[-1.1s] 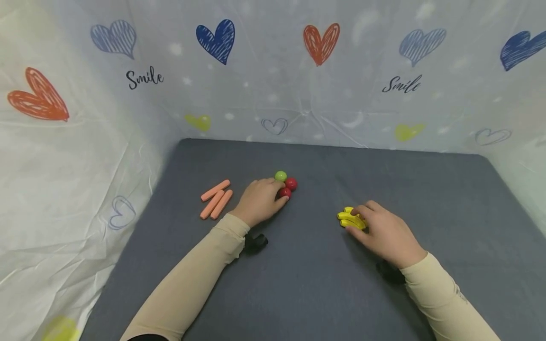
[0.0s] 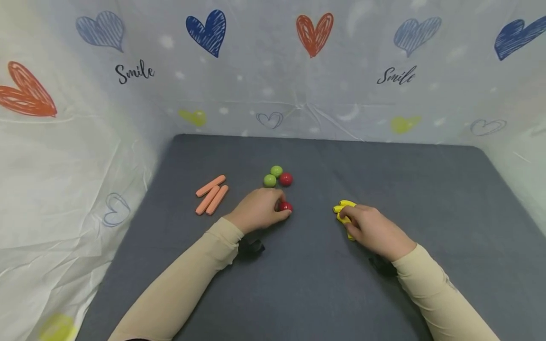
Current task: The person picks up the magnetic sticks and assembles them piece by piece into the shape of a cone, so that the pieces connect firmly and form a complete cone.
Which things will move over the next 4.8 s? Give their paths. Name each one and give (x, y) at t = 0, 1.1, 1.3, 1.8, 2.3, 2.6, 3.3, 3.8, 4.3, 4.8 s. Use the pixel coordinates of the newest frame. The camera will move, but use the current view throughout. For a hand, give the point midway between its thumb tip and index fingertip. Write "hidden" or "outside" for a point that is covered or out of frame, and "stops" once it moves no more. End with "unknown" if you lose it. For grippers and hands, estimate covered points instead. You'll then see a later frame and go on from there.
red magnetic ball: (286, 207) (299, 226) (303, 232) (306, 235) (305, 237) (305, 237) (309, 243) stops
yellow curved magnetic stick: (344, 220) (325, 231) (324, 231) (324, 231) (323, 233) (323, 233) (317, 227) (314, 222) (312, 222) (307, 220)
left hand: (285, 211) (299, 230) (304, 235) (305, 239) (303, 241) (304, 242) (303, 245) (305, 247) (304, 247) (301, 222)
right hand: (342, 223) (320, 234) (318, 235) (317, 235) (316, 239) (316, 238) (311, 239) (308, 243) stops

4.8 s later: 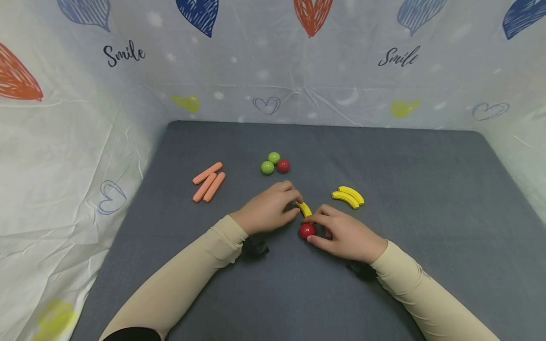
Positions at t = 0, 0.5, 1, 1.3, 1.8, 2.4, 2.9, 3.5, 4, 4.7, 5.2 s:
red magnetic ball: (307, 230) (305, 233) (310, 228) (310, 225) (306, 217) (302, 209) (303, 208) (304, 207) (306, 210) (305, 217) (301, 220)
yellow curved magnetic stick: (305, 208) (302, 211) (296, 214) (292, 217) (289, 216) (286, 214) (287, 213) (288, 214) (290, 217) (285, 234) (283, 240)
yellow curved magnetic stick: (346, 197) (346, 197) (346, 197) (346, 197) (346, 197) (337, 193) (342, 196) (334, 212) (327, 217) (323, 218) (320, 221)
left hand: (299, 210) (300, 210) (294, 214) (290, 221) (287, 221) (290, 215) (292, 212) (294, 212) (296, 215) (302, 219) (304, 223)
right hand: (304, 233) (302, 235) (309, 229) (308, 226) (315, 216) (338, 200) (340, 199) (326, 214) (319, 219) (314, 221) (312, 224)

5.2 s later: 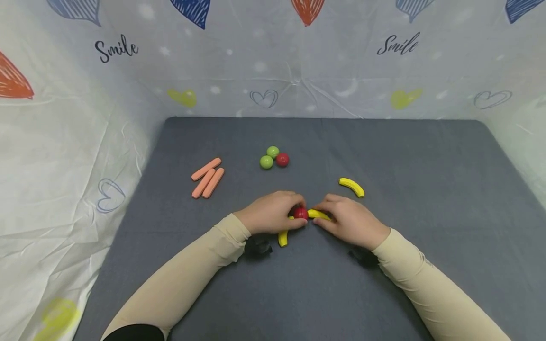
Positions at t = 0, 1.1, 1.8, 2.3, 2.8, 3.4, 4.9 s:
red magnetic ball: (300, 214) (290, 211) (289, 215) (289, 213) (288, 212) hidden (285, 232)
red magnetic ball: (282, 160) (282, 160) (283, 162) (299, 172) (322, 190) (328, 202) (309, 204)
yellow curved magnetic stick: (283, 235) (291, 238) (292, 243) (292, 242) (288, 241) (287, 239) (298, 253)
yellow curved magnetic stick: (320, 215) (302, 198) (303, 203) (302, 201) (301, 201) (303, 202) (292, 207)
left hand: (304, 218) (291, 215) (291, 219) (291, 219) (293, 215) (292, 207) (295, 211)
right hand: (312, 218) (299, 163) (283, 162) (299, 174) (322, 194) (327, 205) (331, 194)

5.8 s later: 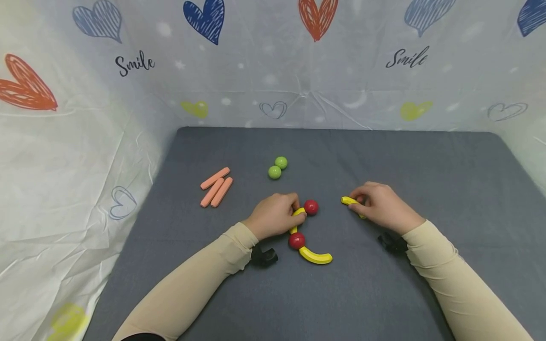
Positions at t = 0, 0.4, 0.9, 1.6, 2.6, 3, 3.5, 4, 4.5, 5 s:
red magnetic ball: (297, 241) (299, 243) (300, 247) (299, 262) (299, 265) (298, 264) (298, 264) (296, 260) (296, 253) (296, 254)
red magnetic ball: (311, 207) (312, 209) (315, 213) (308, 222) (286, 230) (277, 233) (276, 232) (272, 230) stops
yellow curved magnetic stick: (315, 258) (317, 260) (319, 264) (321, 276) (322, 262) (321, 260) (320, 259) (318, 252) (317, 247) (318, 247)
yellow curved magnetic stick: (296, 215) (298, 217) (300, 220) (292, 246) (279, 254) (277, 254) (276, 254) (274, 251) stops
yellow curved magnetic stick: (352, 202) (343, 208) (333, 215) (325, 222) (297, 216) (292, 215) (289, 214) (284, 212) (285, 205) (284, 206)
green magnetic ball: (274, 172) (274, 172) (274, 172) (274, 172) (274, 172) (273, 172) (276, 182) (296, 192) (302, 206) (302, 208)
left hand: (298, 216) (299, 218) (301, 221) (315, 225) (285, 222) (280, 222) (282, 220) (277, 219) (277, 213) (277, 214)
right hand: (348, 204) (338, 212) (328, 217) (319, 225) (287, 182) (272, 173) (273, 184) (294, 194) (301, 210) (320, 223)

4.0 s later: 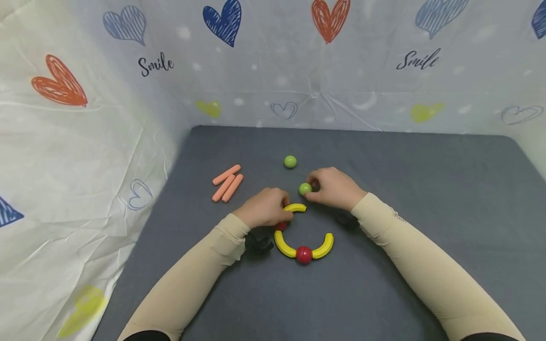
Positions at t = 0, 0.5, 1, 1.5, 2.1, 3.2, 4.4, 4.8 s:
red magnetic ball: (304, 255) (304, 248) (304, 249) (306, 249) (315, 251) (290, 242) stops
red magnetic ball: (281, 225) (281, 221) (281, 222) (282, 223) (287, 227) (290, 205) stops
yellow curved magnetic stick: (325, 248) (324, 243) (325, 244) (325, 243) (327, 237) (311, 243) stops
yellow curved magnetic stick: (282, 245) (283, 241) (283, 241) (285, 243) (292, 247) (280, 223) stops
yellow curved magnetic stick: (293, 207) (294, 201) (293, 202) (294, 202) (300, 208) (311, 205) stops
green magnetic ball: (305, 189) (311, 203) (311, 205) (312, 204) (319, 213) (323, 222) (323, 224) (322, 227)
peach straight magnetic stick: (232, 188) (232, 188) (232, 188) (232, 188) (232, 188) hidden (289, 184) (295, 186)
left hand: (286, 215) (286, 209) (286, 210) (291, 207) (297, 212) (239, 178) (290, 189) (295, 190)
right hand: (303, 191) (310, 207) (328, 220) (334, 237) (328, 230) (319, 227) (319, 228) (319, 233)

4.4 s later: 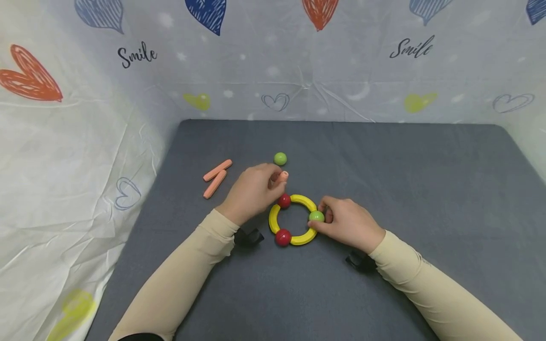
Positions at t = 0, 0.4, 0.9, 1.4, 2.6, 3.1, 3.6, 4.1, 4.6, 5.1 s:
red magnetic ball: (283, 238) (280, 237) (268, 233) (267, 233) (276, 221) (287, 216) stops
red magnetic ball: (284, 201) (286, 201) hidden hidden (309, 209) (323, 217) (322, 217) (322, 217) (320, 218) (317, 220)
yellow curved magnetic stick: (305, 238) (301, 240) (286, 246) (287, 246) (284, 244) (288, 241) (286, 238) (286, 237) (283, 237) (278, 239)
yellow curved magnetic stick: (273, 219) (272, 217) (266, 221) (266, 219) (290, 207) (306, 208) (305, 208) (305, 207) (303, 208) (300, 209)
yellow curved magnetic stick: (305, 200) (306, 203) (303, 211) (306, 216) (320, 233) (327, 240) (325, 240) (324, 241) (321, 242) (316, 245)
green magnetic ball: (317, 219) (316, 222) (306, 235) (307, 235) (307, 248) (308, 251) (305, 250) (304, 250) (300, 250) (293, 251)
peach straight magnetic stick: (282, 179) (287, 181) (294, 189) (293, 190) (312, 200) (324, 205) (322, 206) (322, 206) (320, 206) (317, 209)
peach straight magnetic stick: (215, 184) (215, 184) (215, 184) (215, 184) (222, 172) (227, 179) (274, 187) (288, 195) (286, 200) (283, 201)
left hand: (282, 185) (288, 186) (292, 194) (293, 195) (217, 179) (225, 183) (271, 195) (288, 203) (283, 210) (279, 217)
right hand: (312, 223) (313, 228) (305, 224) (287, 202) (308, 215) (321, 222) (320, 222) (320, 221) (317, 222) (312, 225)

